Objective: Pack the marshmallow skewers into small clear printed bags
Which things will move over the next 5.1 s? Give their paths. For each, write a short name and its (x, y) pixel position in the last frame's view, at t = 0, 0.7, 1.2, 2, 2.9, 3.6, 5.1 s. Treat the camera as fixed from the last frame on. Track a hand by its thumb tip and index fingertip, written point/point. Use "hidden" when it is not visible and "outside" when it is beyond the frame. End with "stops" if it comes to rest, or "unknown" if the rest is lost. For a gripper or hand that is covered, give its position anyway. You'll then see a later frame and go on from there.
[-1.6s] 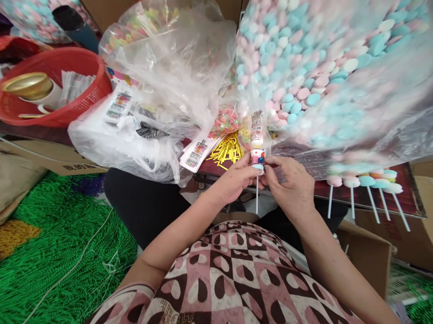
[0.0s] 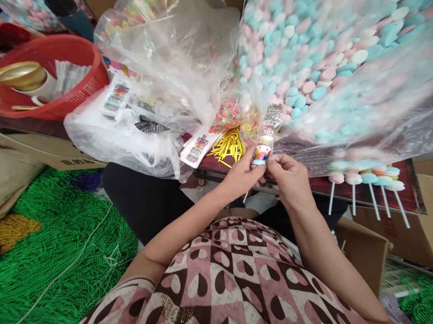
marshmallow skewer: (263, 148) (261, 141) (250, 152) (246, 150) (263, 135) (253, 138) (285, 149)
small clear printed bag: (267, 135) (264, 127) (239, 137) (238, 139) (263, 137) (255, 141) (282, 151)
left hand: (266, 166)/(268, 150) (268, 156)/(270, 142) (253, 123)/(253, 124) (259, 131)/(257, 137) (268, 157)/(263, 169) (271, 145)/(268, 147) (269, 171)/(263, 179)
right hand: (265, 160)/(268, 166) (274, 167)/(271, 165) (270, 182)/(265, 173) (266, 181)/(262, 180) (277, 173)/(268, 180) (272, 174)/(264, 180) (270, 157)/(275, 148)

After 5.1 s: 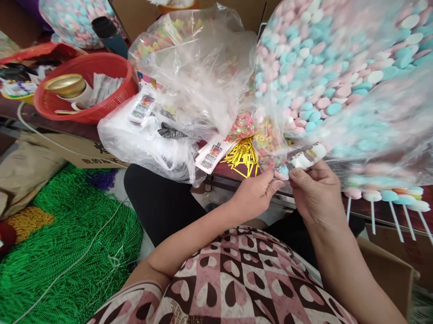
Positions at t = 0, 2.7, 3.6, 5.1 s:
marshmallow skewer: (302, 160) (244, 133) (267, 139) (275, 172)
small clear printed bag: (300, 161) (244, 133) (267, 139) (275, 172)
left hand: (286, 180)/(279, 187) (245, 151)/(247, 160) (257, 154)/(256, 171) (243, 129)/(276, 135)
right hand: (287, 167)/(292, 158) (265, 163)/(264, 165) (259, 162)/(259, 167) (266, 159)/(269, 162)

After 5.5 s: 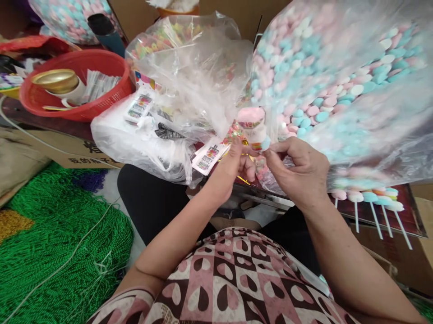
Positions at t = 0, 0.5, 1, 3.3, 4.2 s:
marshmallow skewer: (253, 130) (266, 174) (244, 191) hidden hidden
small clear printed bag: (253, 132) (266, 176) (244, 191) hidden hidden
small clear printed bag: hidden hidden hidden (217, 150) (280, 186)
left hand: (240, 136)/(264, 162) (258, 169)/(270, 148) (259, 162)/(272, 150) (219, 148)/(219, 151) (284, 178)/(269, 188)
right hand: (272, 150)/(269, 157) (261, 173)/(270, 183) (257, 171)/(262, 177) (335, 242)/(325, 239) (297, 182)/(289, 199)

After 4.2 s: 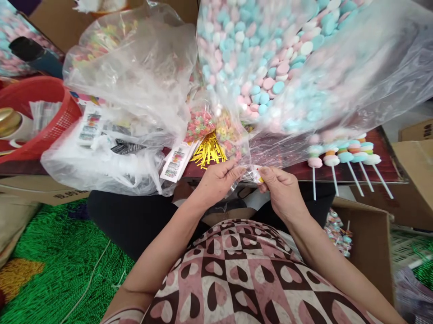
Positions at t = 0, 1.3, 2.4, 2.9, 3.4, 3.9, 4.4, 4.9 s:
marshmallow skewer: (366, 148) (360, 144) (318, 176) (303, 143) (300, 136) (305, 126) (298, 134) (262, 153)
small clear printed bag: (246, 176) (268, 157) (261, 165) (271, 175) (263, 162) (268, 173) (270, 178) (270, 187)
left hand: (245, 167)/(236, 180) (258, 151)/(248, 165) (240, 158)/(243, 170) (250, 165)/(254, 177) (248, 160)/(247, 171) (251, 168)/(252, 175) (252, 172)/(253, 178) (262, 184)/(261, 182)
right hand: (261, 167)/(261, 185) (376, 164)/(365, 166) (344, 200)/(342, 191) (316, 175)/(305, 175) (307, 169)/(299, 169) (290, 165)/(288, 169) (287, 176)/(281, 175) (270, 189)/(270, 187)

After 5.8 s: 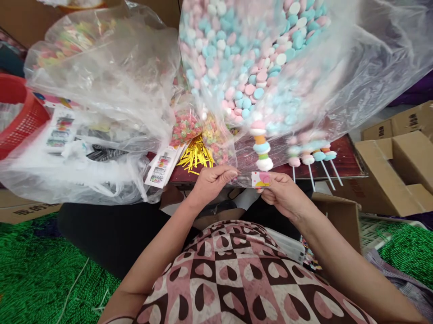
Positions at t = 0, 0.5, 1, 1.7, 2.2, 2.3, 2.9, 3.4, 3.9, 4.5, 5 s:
marshmallow skewer: (261, 147) (287, 162) (269, 178) (266, 180) (253, 184) (250, 179) (224, 158) (218, 150) (212, 158) (208, 162) (210, 158)
small clear printed bag: (252, 179) (231, 161) (234, 169) (235, 173) (232, 175) (230, 172) (202, 130) (200, 123) (195, 132) (187, 144) (196, 140)
left hand: (237, 171)/(237, 176) (212, 156)/(215, 167) (215, 158)/(218, 166) (221, 164)/(220, 176) (225, 164)/(223, 174) (215, 156)/(225, 156) (214, 128)/(222, 135) (224, 141)/(232, 148) (211, 130)/(215, 136) (195, 132)/(205, 131) (199, 135)/(216, 141)
right hand: (258, 175)/(259, 189) (295, 191)/(285, 196) (296, 199)/(291, 201) (294, 188)/(288, 190) (279, 194)/(276, 200) (275, 191)/(271, 198) (245, 184)/(239, 189) (242, 181)/(237, 184) (237, 190)/(231, 194) (238, 190)/(233, 199) (234, 189)/(233, 199)

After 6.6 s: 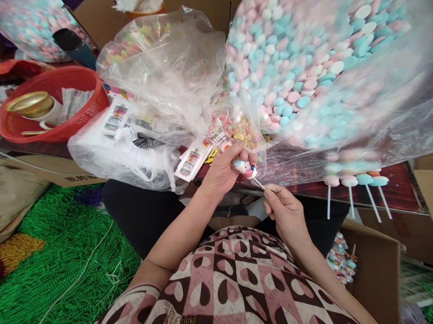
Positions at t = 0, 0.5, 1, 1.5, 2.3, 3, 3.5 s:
marshmallow skewer: (240, 162) (243, 153) (250, 147) (258, 139) (248, 141) (258, 145) (292, 162)
small clear printed bag: (231, 152) (243, 151) (250, 148) (258, 142) (250, 148) (258, 147) (289, 163)
left hand: (246, 141)/(240, 152) (270, 163)/(264, 164) (267, 158)/(275, 158) (263, 163)/(257, 175) (266, 155)/(268, 157) (272, 168)/(269, 184) (276, 178)/(274, 182)
right hand: (263, 190)/(261, 189) (257, 186)/(255, 192) (262, 182)/(257, 191) (269, 182)/(262, 174) (262, 187)/(255, 176) (292, 172)/(282, 164) (273, 171)/(276, 159)

